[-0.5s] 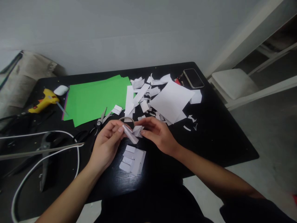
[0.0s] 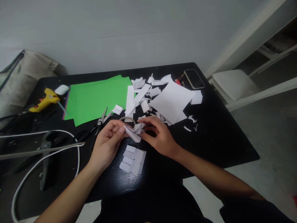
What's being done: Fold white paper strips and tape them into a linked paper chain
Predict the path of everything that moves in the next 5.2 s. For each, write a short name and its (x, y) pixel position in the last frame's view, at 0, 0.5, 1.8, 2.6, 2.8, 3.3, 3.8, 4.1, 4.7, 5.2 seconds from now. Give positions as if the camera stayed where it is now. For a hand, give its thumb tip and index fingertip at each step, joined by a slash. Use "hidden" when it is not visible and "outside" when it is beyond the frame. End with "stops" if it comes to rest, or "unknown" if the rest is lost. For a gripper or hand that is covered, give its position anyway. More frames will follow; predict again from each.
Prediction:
left hand: (126, 127)/(125, 127) (127, 137)/(133, 136) (132, 133)/(129, 132) (132, 134)/(129, 133) (132, 134)/(128, 134) (132, 133)/(126, 133) (132, 133)/(127, 132) (134, 133)/(132, 133) (133, 133)/(132, 138) (133, 134)/(132, 138)
right hand: (138, 134)/(138, 123) (137, 132)/(138, 130) (137, 134)/(138, 132) (135, 139)/(138, 134) (135, 140)/(139, 135) (135, 139)/(139, 134) (135, 138)/(139, 133) (136, 136)/(140, 133) (135, 138)/(140, 133) (134, 140)/(139, 132)

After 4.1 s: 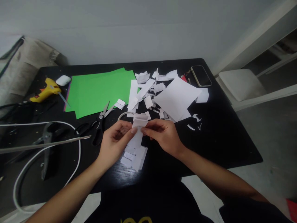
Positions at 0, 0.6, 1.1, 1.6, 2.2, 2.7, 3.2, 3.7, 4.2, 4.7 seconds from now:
left hand: (136, 128)/(134, 129) (135, 129)/(134, 133) (136, 129)/(135, 134) (135, 129)/(135, 134) (136, 130)/(135, 134) (136, 130)/(136, 135) (136, 129)/(137, 128) (136, 130)/(134, 129) (139, 131)/(137, 133) (138, 129)/(137, 131)
right hand: (139, 132)/(143, 128) (138, 133)/(143, 129) (137, 135)/(141, 128) (137, 134)/(143, 127) (137, 134)/(142, 129) (139, 133)/(143, 129) (141, 130)/(143, 127) (138, 134)/(142, 128) (138, 132)/(146, 126) (140, 128)/(149, 126)

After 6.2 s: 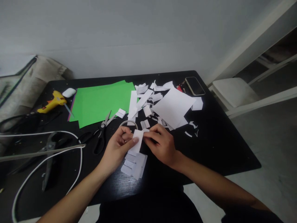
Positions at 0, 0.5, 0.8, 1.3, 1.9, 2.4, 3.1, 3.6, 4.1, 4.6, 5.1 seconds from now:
folded white paper strip: (137, 140) (136, 141) (139, 135) (139, 132) (139, 131) (138, 134) (138, 134) (139, 133) (139, 133) (140, 136) (138, 138)
left hand: (138, 138)/(130, 134) (136, 140)/(132, 133) (138, 141)/(137, 138) (139, 141)/(137, 143) (137, 137)/(136, 137) (136, 137)/(133, 142) (136, 137)/(133, 142) (136, 137)/(136, 140) (137, 138)/(136, 141) (138, 138)/(135, 137) (136, 140)/(135, 140)
right hand: (145, 134)/(141, 137) (149, 131)/(145, 132) (148, 131)/(146, 126) (144, 132)/(143, 127) (144, 137)/(143, 131) (141, 143)/(139, 140) (142, 146)/(143, 133) (140, 139)/(149, 124) (140, 139)/(142, 126) (141, 141)/(141, 127) (142, 141)/(144, 133)

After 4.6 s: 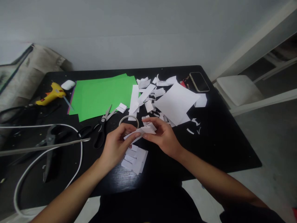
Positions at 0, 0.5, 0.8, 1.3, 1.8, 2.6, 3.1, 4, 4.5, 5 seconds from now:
folded white paper strip: (142, 131) (139, 133) (135, 135) (138, 134) (140, 133) (141, 133) (141, 135) (138, 138) stops
left hand: (139, 133)/(136, 132) (137, 135)/(136, 135) (133, 133)/(130, 132) (136, 131)/(129, 120) (138, 130)/(135, 131) (139, 134)/(137, 134) (139, 133)/(138, 133) (138, 136)/(134, 129) (137, 137)/(137, 135) (141, 140)/(136, 133)
right hand: (142, 136)/(143, 122) (143, 136)/(146, 128) (145, 136)/(141, 128) (138, 137)/(139, 136) (139, 134)/(142, 131) (139, 136)/(143, 132) (139, 136)/(143, 132) (141, 134)/(143, 128) (139, 136)/(140, 132) (141, 131)/(141, 129)

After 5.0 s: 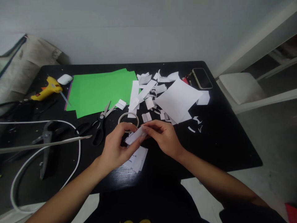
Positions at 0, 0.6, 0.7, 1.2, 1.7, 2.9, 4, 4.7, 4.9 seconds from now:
folded white paper strip: (136, 135) (138, 133) (138, 134) (142, 128) (139, 130) (138, 133) (138, 141) (143, 141) (144, 139)
left hand: (141, 137)/(136, 131) (138, 137)/(138, 137) (137, 134)/(136, 137) (129, 128)/(138, 136) (138, 130)/(135, 131) (137, 130)/(135, 129) (137, 129)/(135, 132) (135, 136)/(138, 123) (136, 137)/(142, 128)

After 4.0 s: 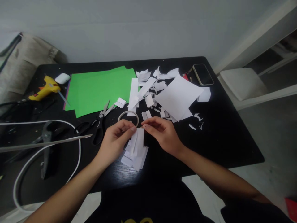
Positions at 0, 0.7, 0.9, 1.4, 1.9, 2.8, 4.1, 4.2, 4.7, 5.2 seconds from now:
folded white paper strip: (138, 140) (143, 139) (144, 137) (145, 136) (125, 121) (125, 137) (126, 140) (126, 141) (128, 137) (148, 138)
left hand: (136, 127)/(135, 131) (135, 135)/(138, 121) (136, 136)/(142, 126) (136, 137)/(143, 127) (131, 123)/(128, 123) (134, 132)/(132, 129) (136, 134)/(139, 132) (137, 133)/(138, 132) (135, 130)/(134, 126) (136, 133)/(145, 125)
right hand: (142, 128)/(142, 125) (142, 128)/(142, 126) (141, 129)/(142, 125) (140, 128)/(142, 126) (137, 137)/(138, 122) (143, 130)/(144, 126) (142, 133)/(141, 131) (141, 133)/(142, 132) (139, 132)/(140, 126) (141, 133)/(143, 116)

